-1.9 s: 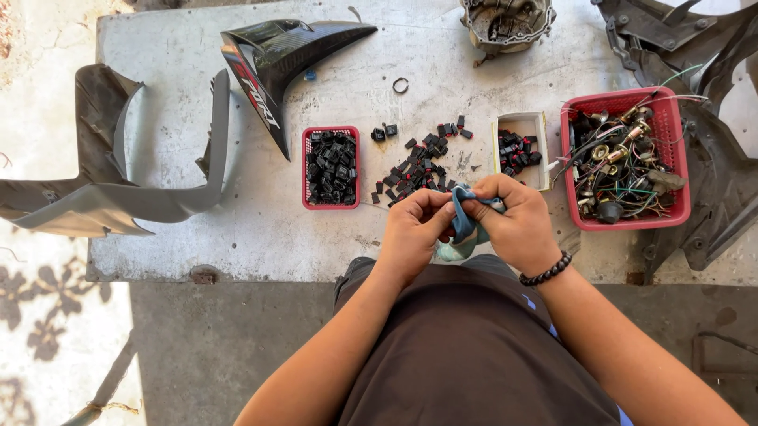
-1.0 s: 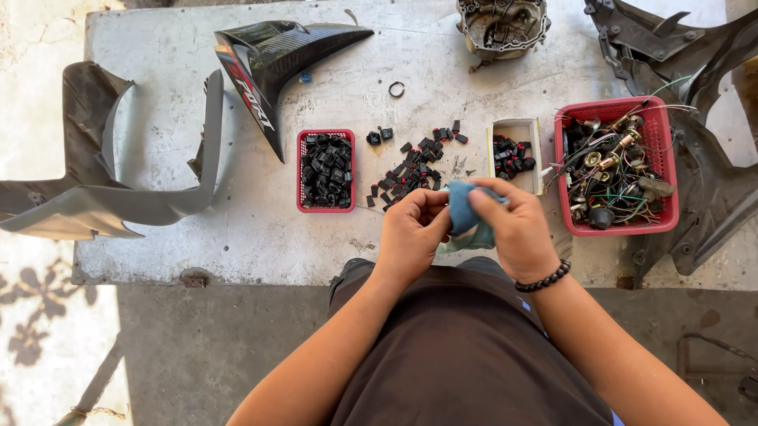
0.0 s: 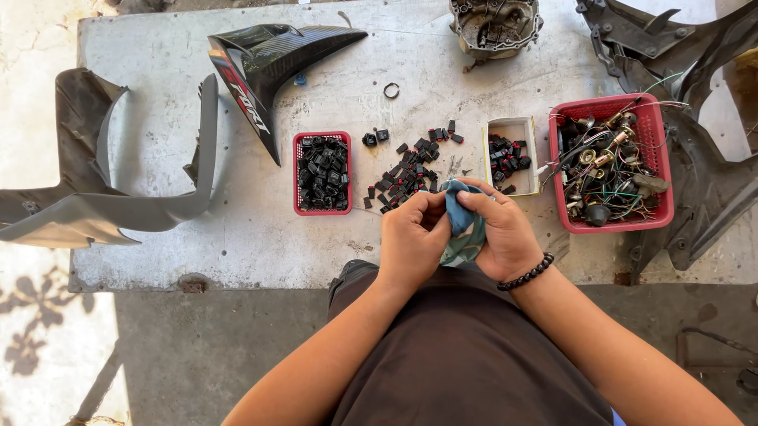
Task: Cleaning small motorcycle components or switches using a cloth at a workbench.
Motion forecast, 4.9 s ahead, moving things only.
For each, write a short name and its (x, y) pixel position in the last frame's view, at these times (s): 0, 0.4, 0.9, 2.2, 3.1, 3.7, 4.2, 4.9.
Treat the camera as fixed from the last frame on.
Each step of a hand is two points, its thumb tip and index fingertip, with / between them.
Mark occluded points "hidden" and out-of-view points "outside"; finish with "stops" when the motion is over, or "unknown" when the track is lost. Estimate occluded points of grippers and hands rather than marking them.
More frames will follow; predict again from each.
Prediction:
blue patterned cloth: (462, 222) (467, 222) (466, 228) (467, 233) (464, 226) (457, 234) (455, 226) (455, 199)
small black switch with red button: (449, 203) (450, 202) (452, 200) (459, 204) (452, 202) (445, 208) (440, 211) (445, 181)
left hand: (453, 207)/(451, 199) (455, 215)/(458, 207) (451, 211)/(449, 200) (455, 215)/(452, 204) (447, 214)/(445, 203) (441, 222)/(444, 208) (444, 216)/(444, 202) (447, 183)/(446, 174)
right hand: (465, 194)/(458, 180) (467, 198)/(459, 180) (469, 195)/(468, 184) (471, 220)/(468, 190) (464, 207)/(463, 184) (453, 193)/(450, 207) (450, 204)/(453, 210) (459, 177)/(461, 176)

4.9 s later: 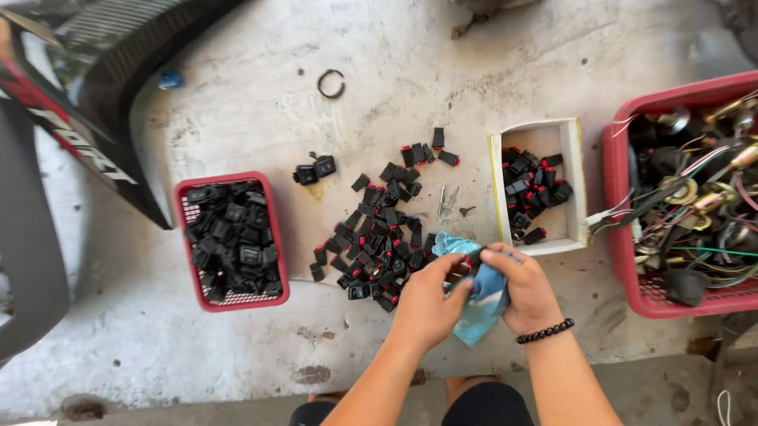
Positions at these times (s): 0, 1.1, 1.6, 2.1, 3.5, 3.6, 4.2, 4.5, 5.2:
blue patterned cloth: (480, 292) (456, 274) (457, 275) (467, 281) (478, 271) (466, 270) (427, 278) (448, 283) outside
small black switch with red button: (463, 266) hidden (443, 241) hidden hidden hidden hidden hidden hidden
small black rocker switch: hidden hidden hidden hidden hidden hidden (394, 214) (432, 250) outside
left hand: (468, 283)/(463, 258) (440, 225)/(441, 231) (441, 244)/(445, 243) (450, 257)/(463, 272) (479, 216)/(471, 234) (446, 217)/(441, 217) (410, 230)/(398, 228) (426, 256)/(428, 251) outside
right hand: (486, 251)/(487, 247) (464, 228)/(471, 224) (468, 228)/(459, 229) (466, 238)/(466, 241) (501, 209)/(498, 216) (473, 211)/(473, 216) (422, 232)/(421, 226) (456, 241)/(454, 236) outside

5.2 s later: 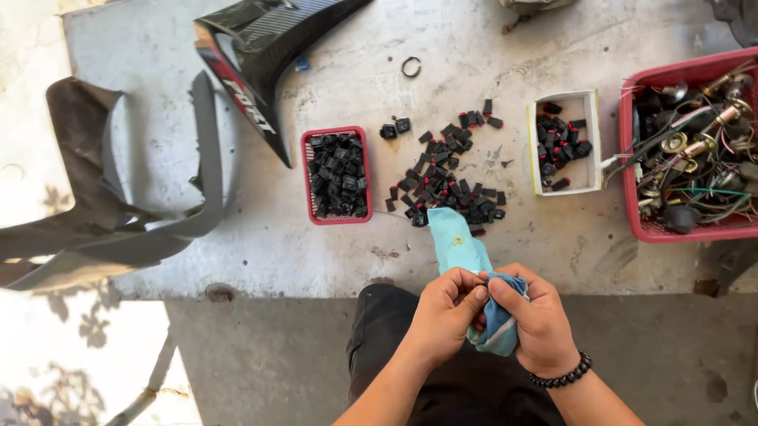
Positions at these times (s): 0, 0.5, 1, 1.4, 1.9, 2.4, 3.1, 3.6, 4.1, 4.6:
blue patterned cloth: (486, 296) (506, 353) (510, 357) (513, 375) (535, 398) (531, 386) (525, 384) (518, 382) (519, 366) (518, 371)
small black rocker switch: (484, 284) (494, 309) (499, 306) (500, 308) hidden hidden (508, 312) (496, 306) (508, 305) (503, 317)
left hand: (486, 293)/(484, 293) (483, 304)/(485, 309) (496, 304)/(496, 310) (493, 303)/(492, 310) (515, 321)/(517, 318) (516, 316)/(512, 317) (494, 306)/(495, 313) (480, 297)/(485, 304) (498, 306)/(496, 310) (500, 305)/(499, 310)
right hand: (497, 286)/(486, 283) (508, 317)/(482, 287) (513, 314)/(498, 318) (507, 336)/(488, 318) (520, 325)/(503, 328) (543, 324)/(515, 324) (526, 334)/(495, 311) (513, 326)/(487, 312) (530, 309)/(499, 308) (520, 323)/(496, 302)

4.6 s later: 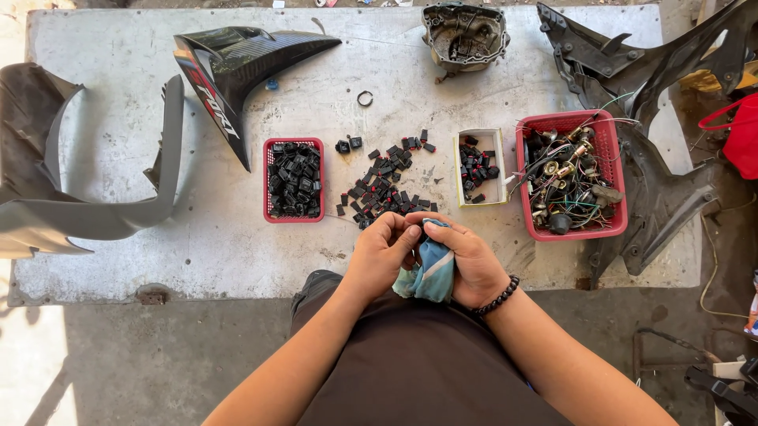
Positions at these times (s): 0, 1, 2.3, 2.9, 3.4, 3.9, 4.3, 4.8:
blue patterned cloth: (430, 265) (424, 251) (434, 245) (421, 247) (430, 244) (436, 242) (433, 251) (426, 250)
small black rocker switch: (420, 237) hidden (413, 215) stops
left hand: (418, 226)/(418, 234) (409, 227)/(411, 241) (400, 218)/(403, 219) (410, 226)/(408, 223) (416, 224)/(413, 215) (417, 225)/(416, 216) (421, 221)/(420, 215) (413, 225)/(412, 223)
right hand: (430, 227)/(415, 219) (415, 216)/(415, 231) (454, 194)/(430, 208) (432, 224)/(427, 221) (446, 205)/(424, 213) (456, 200)/(435, 211) (442, 214)/(426, 208) (433, 213)/(419, 208)

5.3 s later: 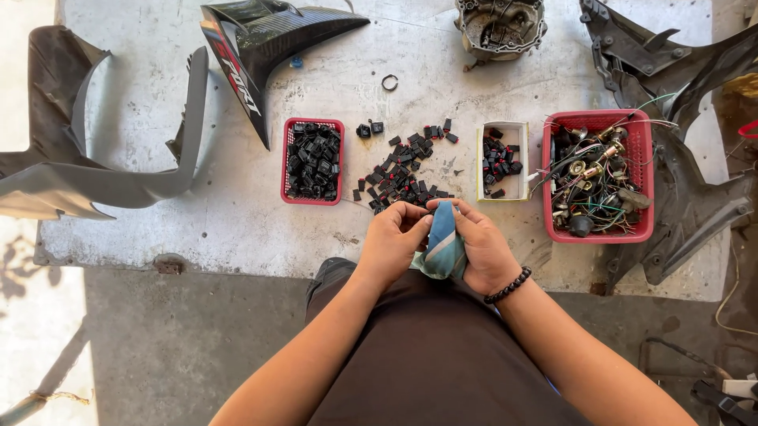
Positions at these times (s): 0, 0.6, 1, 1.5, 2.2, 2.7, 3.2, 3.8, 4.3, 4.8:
left hand: (429, 218)/(428, 217) (423, 218)/(423, 215) (422, 210)/(421, 208) (424, 209)/(422, 206) (427, 215)/(425, 211) (427, 218)/(427, 215) (423, 216)/(422, 213) (407, 202)/(413, 209) (401, 203)/(410, 210) (421, 213)/(419, 220)
right hand: (450, 204)/(435, 205) (443, 207)/(429, 205) (443, 202)/(428, 198) (444, 202)/(429, 198) (448, 209)/(433, 198) (448, 203)/(429, 203) (442, 209)/(423, 201) (466, 186)/(435, 192) (467, 190)/(434, 194) (437, 211)/(422, 198)

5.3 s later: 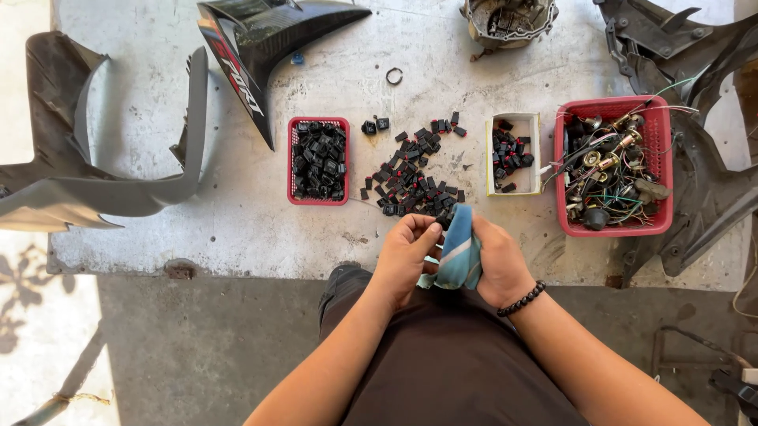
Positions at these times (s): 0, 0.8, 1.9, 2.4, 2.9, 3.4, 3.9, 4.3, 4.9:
blue patterned cloth: (457, 250) (436, 210) (425, 210) (423, 211) (430, 212) (432, 237) (430, 248) (434, 256) (438, 250)
small black rocker switch: (444, 219) (426, 183) (421, 157) hidden hidden hidden hidden hidden hidden
small black switch: hidden hidden hidden (419, 169) (423, 195) (425, 210) (425, 228) (429, 230) (435, 223)
left hand: (436, 224)/(437, 225) (427, 186)/(429, 180) (423, 166)/(418, 158) (420, 170)/(422, 168) (417, 197)/(422, 192) (422, 216)/(424, 213) (424, 231)/(422, 228) (428, 234)/(428, 227) (430, 226)/(431, 219)
right hand: (472, 214)/(451, 221) (442, 187)/(436, 188) (435, 172)/(439, 164) (427, 172)/(428, 169) (436, 197)/(430, 199) (438, 214)/(429, 210) (442, 225)/(431, 228) (439, 233)/(434, 232) (450, 219)/(439, 229)

